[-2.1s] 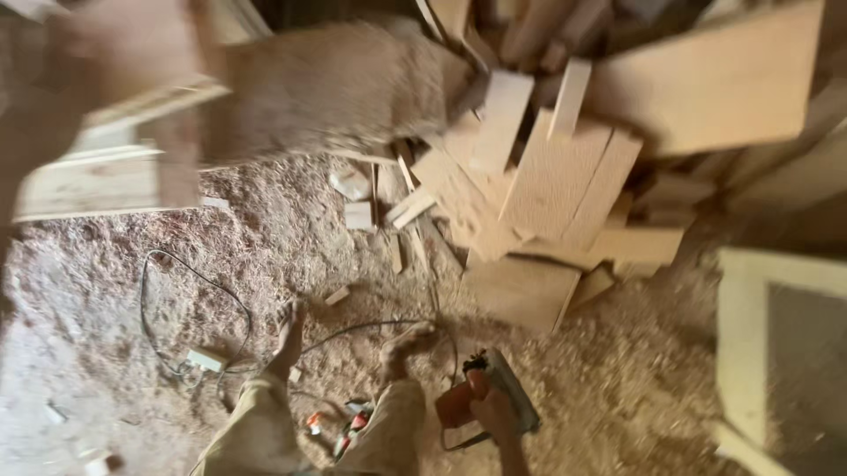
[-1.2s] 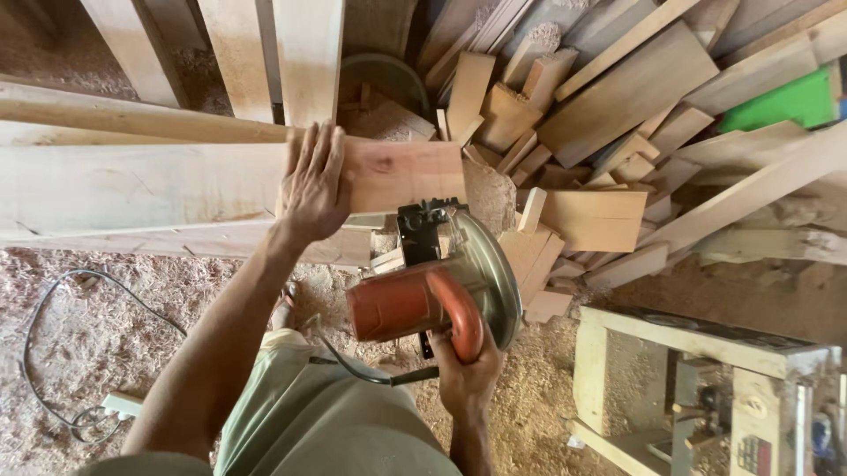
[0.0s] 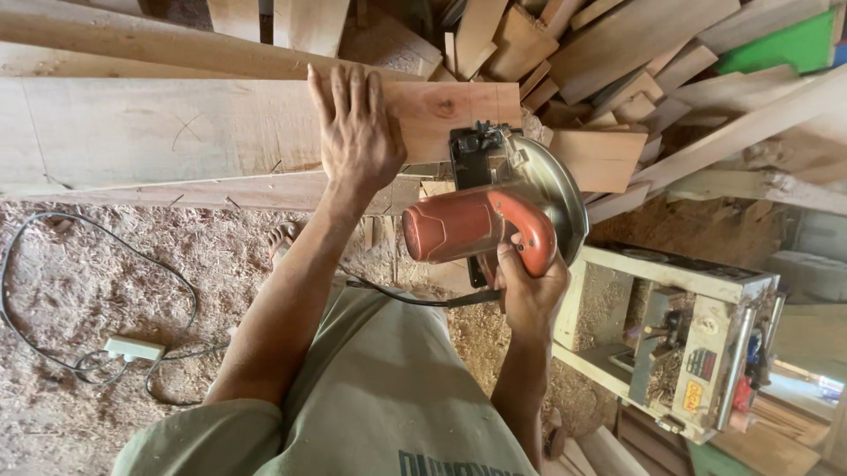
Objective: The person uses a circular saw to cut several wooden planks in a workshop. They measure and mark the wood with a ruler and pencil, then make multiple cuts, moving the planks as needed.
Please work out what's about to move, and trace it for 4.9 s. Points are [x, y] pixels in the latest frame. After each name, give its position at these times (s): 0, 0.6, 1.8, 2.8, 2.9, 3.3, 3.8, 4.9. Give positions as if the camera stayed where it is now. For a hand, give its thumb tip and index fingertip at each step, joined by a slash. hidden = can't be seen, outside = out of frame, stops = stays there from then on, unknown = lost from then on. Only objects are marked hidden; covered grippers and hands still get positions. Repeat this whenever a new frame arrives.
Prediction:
red circular saw: [496, 214] [487, 201] [483, 132] [477, 274] [491, 293] [496, 349] [469, 344] [526, 208]
wooden plank with a reddish knot: [265, 130] [249, 118] [249, 126] [238, 97] [256, 79] [256, 79] [256, 79] [195, 147]
left hand: [391, 108]/[365, 72] [391, 109]/[367, 64] [396, 112]/[380, 60] [353, 73]/[321, 24] [395, 135]/[376, 88] [484, 367]/[536, 358] [466, 367]/[506, 355] [368, 204]/[353, 88]
right hand: [503, 246]/[513, 232] [494, 232]/[502, 223] [490, 165]/[499, 148] [478, 311]/[485, 279] [474, 331]/[483, 299] [460, 386]/[465, 371] [436, 388]/[440, 382] [528, 230]/[533, 211]

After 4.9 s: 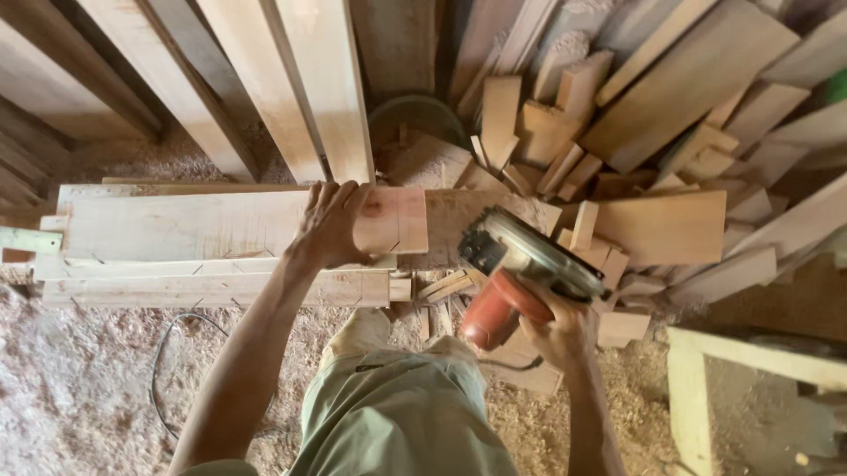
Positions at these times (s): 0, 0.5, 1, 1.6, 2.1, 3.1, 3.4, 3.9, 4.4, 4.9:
red circular saw: [524, 278] [507, 194] [512, 174] stops
wooden plank with a reddish knot: [246, 223] [246, 203] [248, 187] [248, 187] [248, 187] [248, 187] [248, 187] [248, 187] [248, 187] [236, 200]
metal try square with orange handle: [24, 242] [24, 242] [24, 242] [24, 242] outside [357, 290] [371, 287] [383, 275] [349, 285] [372, 322]
black pencil: hidden hidden hidden hidden hidden [447, 207] [459, 188] [437, 188] [407, 192] [438, 226]
left hand: [375, 271]/[367, 182] [371, 247]/[339, 185] [352, 288]/[328, 272] [73, 209]/[77, 213] [7, 201]/[13, 194] [348, 305]/[348, 301] [398, 297]/[399, 304] [382, 277]/[382, 274] [346, 302]/[367, 303] [400, 295]/[394, 312]
right hand: [520, 297]/[519, 277] [540, 211]/[513, 186] [536, 180]/[536, 141] [240, 240]/[231, 233] [247, 229]/[244, 218] [426, 213]/[421, 204] [435, 197]/[429, 210] [425, 196]/[416, 210] [393, 222]/[391, 156] [415, 242]/[409, 243]

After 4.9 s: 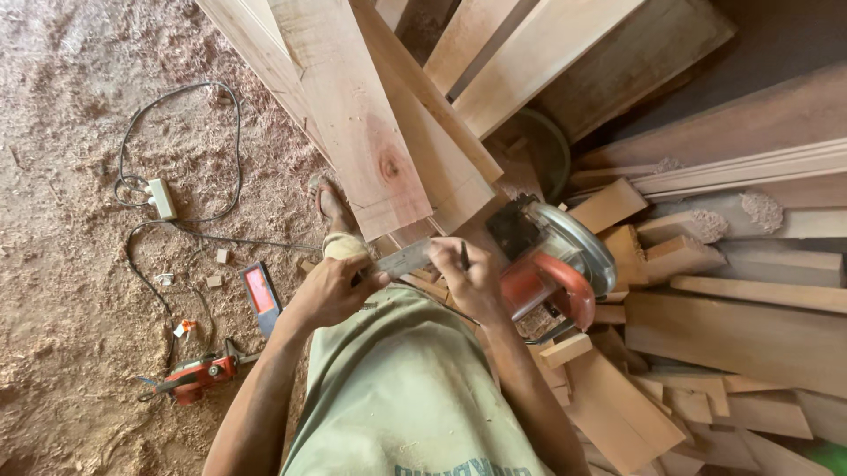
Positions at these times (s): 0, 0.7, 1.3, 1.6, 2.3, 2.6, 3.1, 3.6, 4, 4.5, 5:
metal try square with orange handle: [347, 275] [336, 262] [337, 251] [336, 252] [335, 251] [337, 251] [337, 252] [338, 252] [341, 261] [348, 278] [348, 265]
black pencil: [464, 255] [466, 233] [466, 227] [459, 224] [488, 203] [482, 212] [476, 192] [461, 180] [461, 181] [460, 175] [464, 172]
left hand: [388, 277]/[368, 282] [371, 256]/[352, 271] [364, 248]/[364, 242] [362, 249]/[362, 243] [363, 247]/[362, 241] [366, 248]/[365, 240] [367, 247]/[364, 241] [366, 248]/[363, 241] [363, 263]/[357, 260] [372, 276]/[361, 273] [370, 262]/[362, 255]
right hand: [437, 249]/[430, 244] [439, 226]/[440, 236] [432, 222]/[437, 211] [431, 222]/[434, 211] [475, 200]/[467, 205] [457, 205]/[464, 205] [438, 201]/[436, 199] [430, 198]/[427, 207] [429, 199]/[426, 202] [429, 193]/[425, 197] [437, 191]/[431, 198]

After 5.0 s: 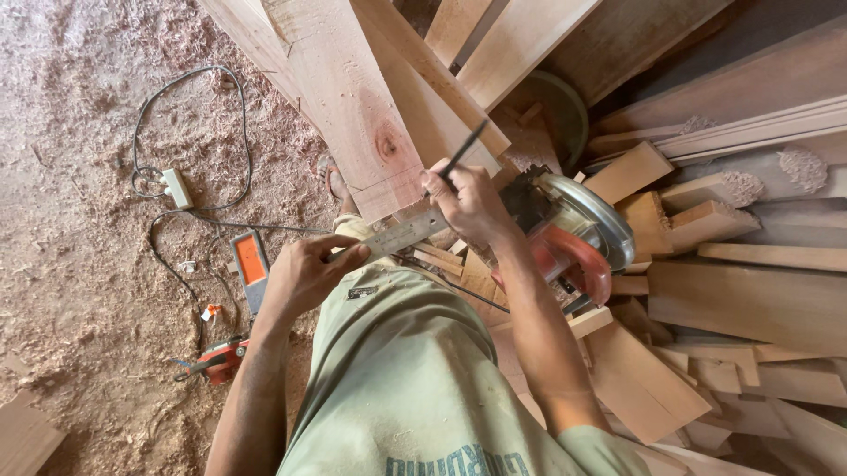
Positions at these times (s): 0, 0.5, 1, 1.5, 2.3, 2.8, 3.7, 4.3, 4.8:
plain wooden plank: [430, 116] [430, 116] [430, 116] [428, 127] [341, 51] [348, 79] stops
metal try square with orange handle: [341, 259] [331, 248] [329, 250] [353, 247] [322, 221] [402, 224] [416, 221] [419, 228] [415, 229]
black pencil: [459, 155] [449, 227] [462, 238] [490, 201] [412, 126] [521, 196] [503, 174] [534, 147] [495, 134]
left hand: [365, 254]/[357, 246] [360, 243]/[351, 231] [360, 243]/[354, 231] [358, 250]/[347, 222] [325, 221]/[324, 224] [419, 232]/[405, 212] [408, 238]/[426, 208] [400, 248]/[423, 211] [406, 247]/[426, 210]
right hand: [430, 177]/[426, 183] [433, 212]/[437, 195] [432, 211]/[429, 198] [480, 166]/[508, 141] [395, 91]/[403, 69] [492, 169]/[489, 172] [486, 152]/[490, 147] [514, 132]/[516, 126] [466, 156]/[470, 166]

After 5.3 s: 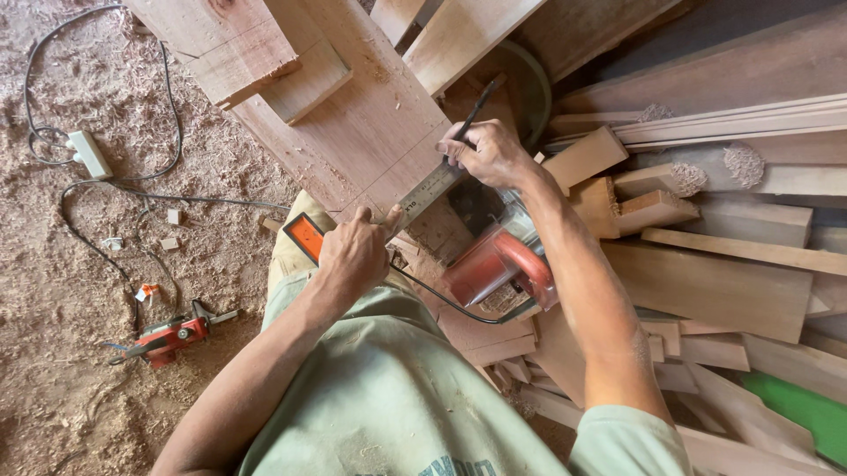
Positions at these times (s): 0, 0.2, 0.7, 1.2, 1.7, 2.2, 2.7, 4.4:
metal try square with orange handle: [386, 225] [392, 246] [412, 267] [420, 272] [387, 256] [255, 114] outside hidden
left hand: [383, 250]/[398, 205] [377, 251]/[402, 228] [381, 289]/[413, 252] [391, 294]/[411, 248] [370, 279]/[383, 226] [296, 201]/[318, 155] outside unknown
right hand: [443, 144]/[447, 152] [446, 146]/[438, 152] [437, 146]/[444, 153] [441, 139]/[447, 148] [481, 148]/[461, 154] [355, 71]/[360, 53] outside [416, 276]/[450, 272]

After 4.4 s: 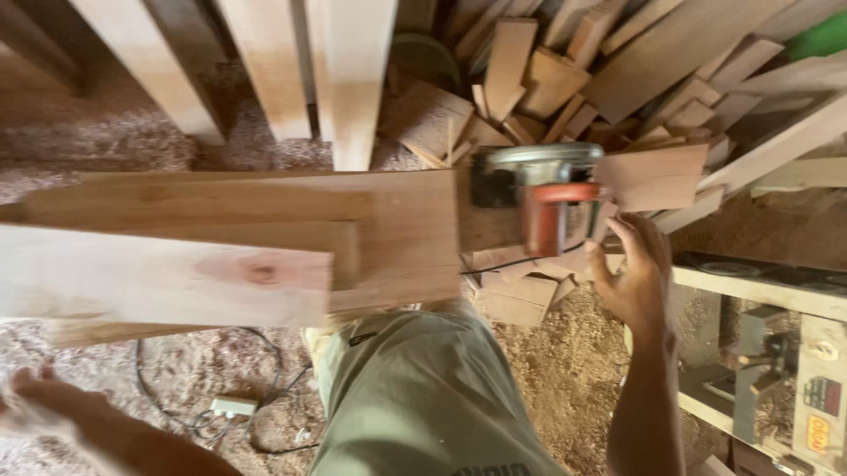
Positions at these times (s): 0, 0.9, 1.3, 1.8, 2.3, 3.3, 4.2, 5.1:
wooden plank with a reddish knot: [159, 278] [173, 258] [188, 248] [293, 228] [481, 130] stops
wooden bevel gauge with dark blade: hidden hidden hidden hidden hidden hidden [658, 312] [460, 376]
right hand: [585, 246]/[604, 218] [551, 200]/[579, 146] [544, 193]/[569, 144] [524, 184]/[555, 137] [501, 294]/[508, 260] [759, 317]/[751, 315] [668, 303]/[663, 303] [597, 211]/[601, 194]

